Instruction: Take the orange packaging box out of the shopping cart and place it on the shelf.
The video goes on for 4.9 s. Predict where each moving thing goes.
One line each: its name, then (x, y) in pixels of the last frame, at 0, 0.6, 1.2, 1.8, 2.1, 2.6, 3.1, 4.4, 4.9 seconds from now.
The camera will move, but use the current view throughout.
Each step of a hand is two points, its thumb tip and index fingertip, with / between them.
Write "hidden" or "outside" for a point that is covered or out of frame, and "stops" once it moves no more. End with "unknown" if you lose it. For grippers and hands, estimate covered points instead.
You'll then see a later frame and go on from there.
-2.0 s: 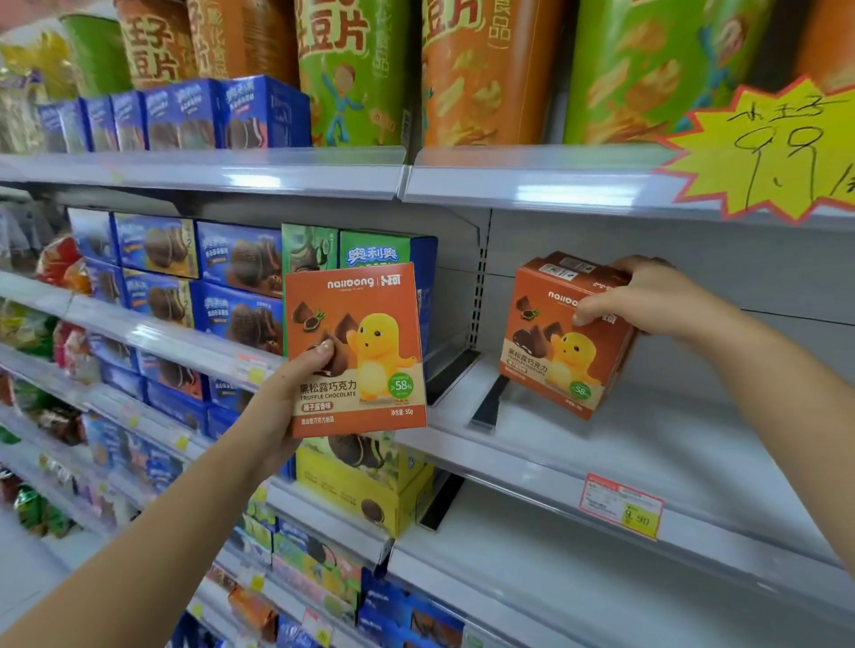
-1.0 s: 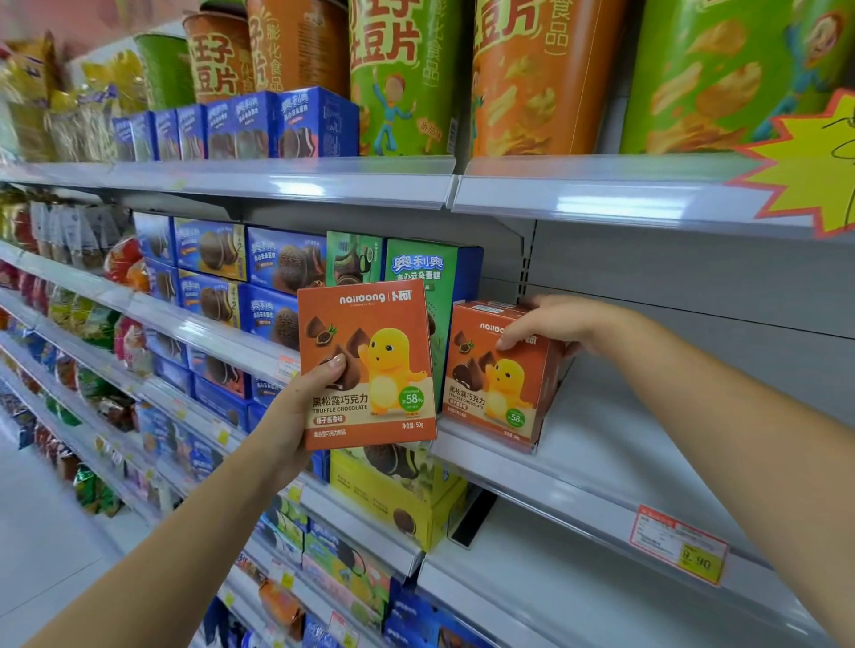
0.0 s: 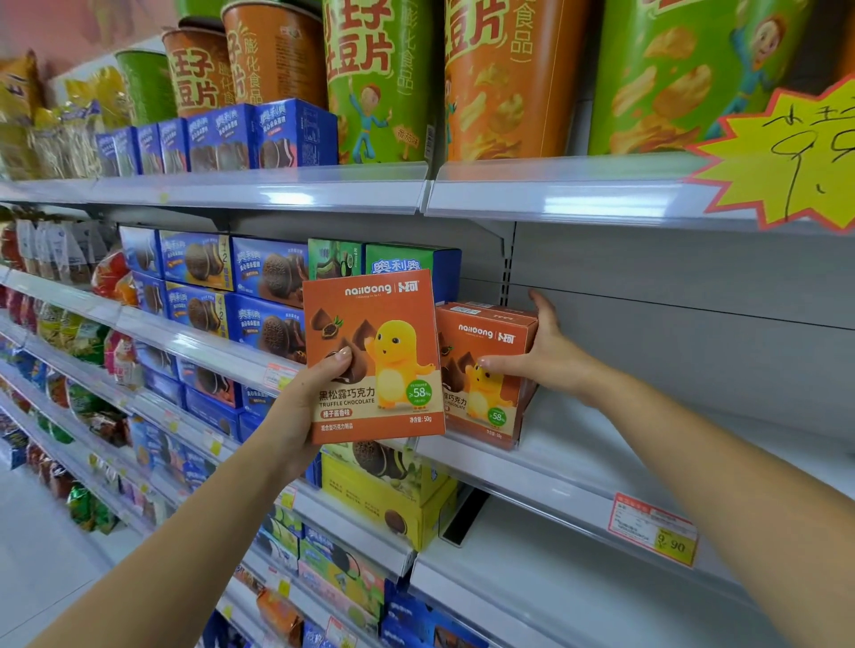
orange chocolate box with yellow dragon: (374, 357) (484, 384) (464, 376) (429, 342) (428, 334) (439, 336) (425, 335) (584, 286) (547, 327)
orange chocolate box with yellow dragon: hidden hidden (662, 365) (531, 301) (498, 309) (503, 305) (502, 308) (528, 337) (528, 337)
pair of orange chocolate boxes: (484, 373) (493, 371) (503, 369) stops
left hand: (355, 354)/(355, 382) (466, 376)/(460, 371) (421, 359)/(436, 375) (384, 330)/(403, 345) (386, 321)/(405, 336) (399, 324)/(412, 335) (383, 325)/(400, 339) (544, 302)/(544, 295) (535, 300)/(535, 294)
right hand: (477, 364)/(526, 292) (529, 389)/(539, 365) (696, 378)/(684, 373) (533, 314)/(538, 308) (523, 332)/(516, 336) (550, 371)/(524, 339) (520, 286)/(518, 285) (587, 289)/(621, 258) (551, 289)/(535, 295)

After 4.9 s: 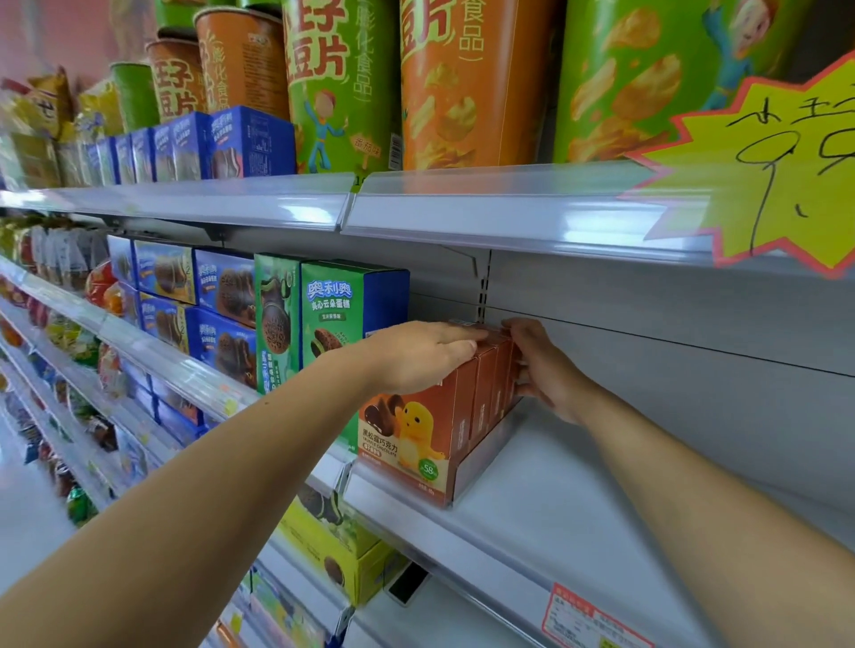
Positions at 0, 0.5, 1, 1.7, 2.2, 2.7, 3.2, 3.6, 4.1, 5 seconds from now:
orange chocolate box with yellow dragon: hidden hidden outside outside outside outside outside (577, 508) (585, 321) (510, 352)
left hand: (477, 334)/(487, 326) (314, 386)/(343, 348) outside outside outside outside outside (414, 488)/(420, 429) (463, 342)/(473, 324) (392, 371)/(410, 333)
right hand: (512, 319)/(498, 324) (509, 307)/(482, 297) outside outside outside outside (195, 618)/(239, 573) (609, 457)/(604, 460) (595, 327)/(624, 305) (564, 293)/(537, 298)

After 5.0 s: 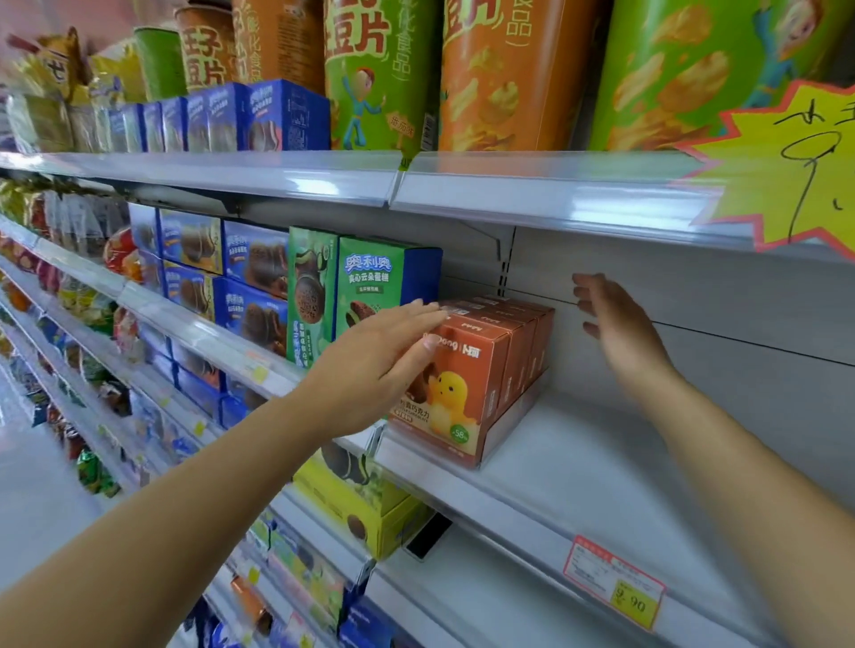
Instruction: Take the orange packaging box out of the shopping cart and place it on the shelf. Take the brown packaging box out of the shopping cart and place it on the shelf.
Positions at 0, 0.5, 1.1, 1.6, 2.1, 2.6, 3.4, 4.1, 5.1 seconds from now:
left hand: (437, 340)/(450, 307) (102, 627)/(137, 585) outside outside outside outside outside outside outside
right hand: (595, 276)/(565, 280) (267, 537)/(244, 557) outside outside outside outside outside outside outside

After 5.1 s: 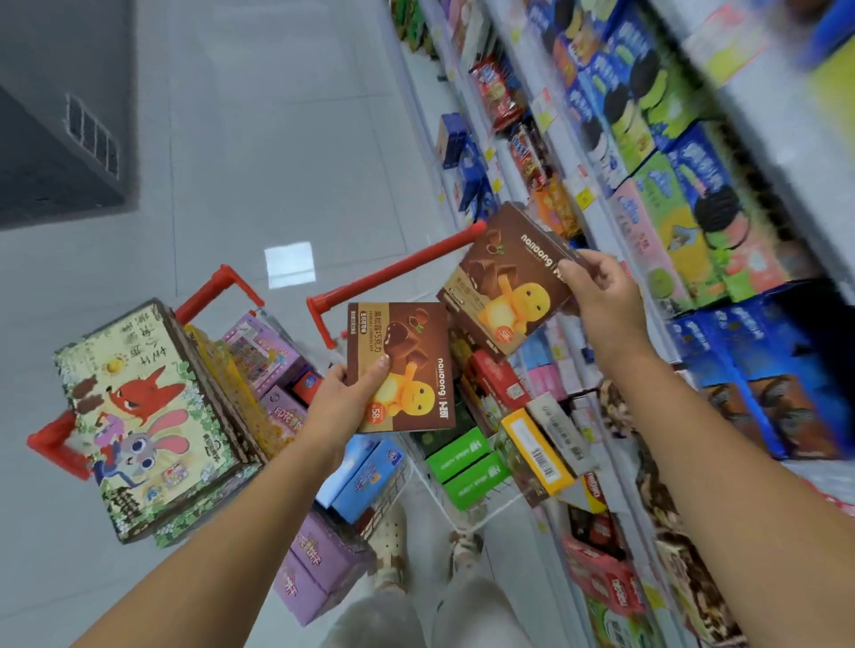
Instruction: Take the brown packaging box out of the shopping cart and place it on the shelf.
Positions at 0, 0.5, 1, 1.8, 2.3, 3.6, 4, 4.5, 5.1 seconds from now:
brown chocolate box with yellow dragon: (399, 366) (568, 270) hidden hidden hidden hidden hidden hidden hidden
brown chocolate box with yellow dragon: (512, 278) outside hidden hidden hidden hidden hidden hidden hidden
left hand: (390, 355)/(384, 359) (548, 252)/(551, 254) unknown
right hand: (573, 259)/(577, 253) outside unknown

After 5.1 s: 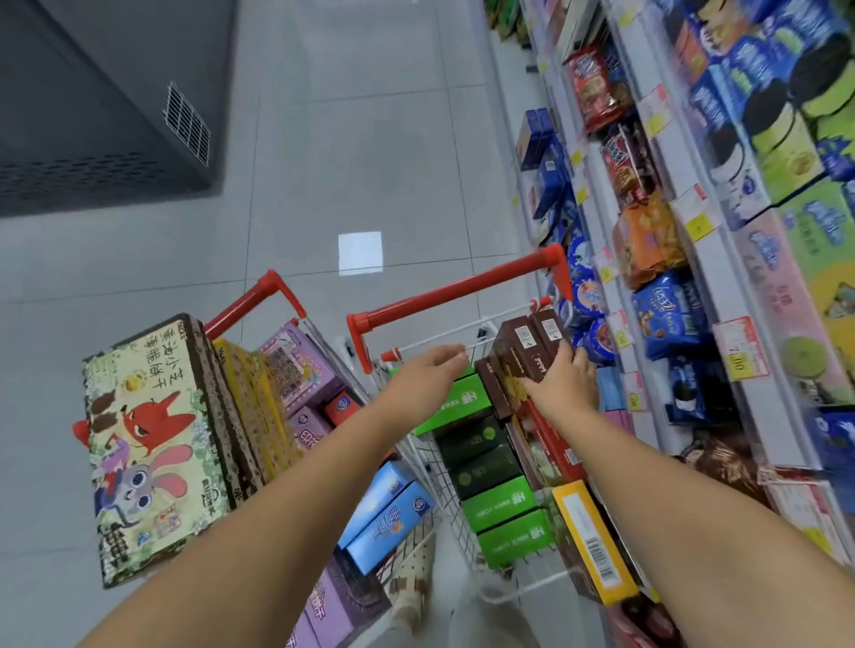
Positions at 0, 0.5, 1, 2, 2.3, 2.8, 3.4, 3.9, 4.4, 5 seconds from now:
brown chocolate box with yellow dragon: (525, 349) (553, 324) outside hidden hidden hidden hidden hidden hidden hidden
brown chocolate box with yellow dragon: (550, 335) (596, 291) outside hidden hidden hidden hidden hidden hidden hidden
left hand: (464, 351)/(465, 343) (500, 336)/(478, 305) outside/(686, 365) unknown
right hand: (521, 376)/(568, 340) (573, 343)/(619, 287) unknown

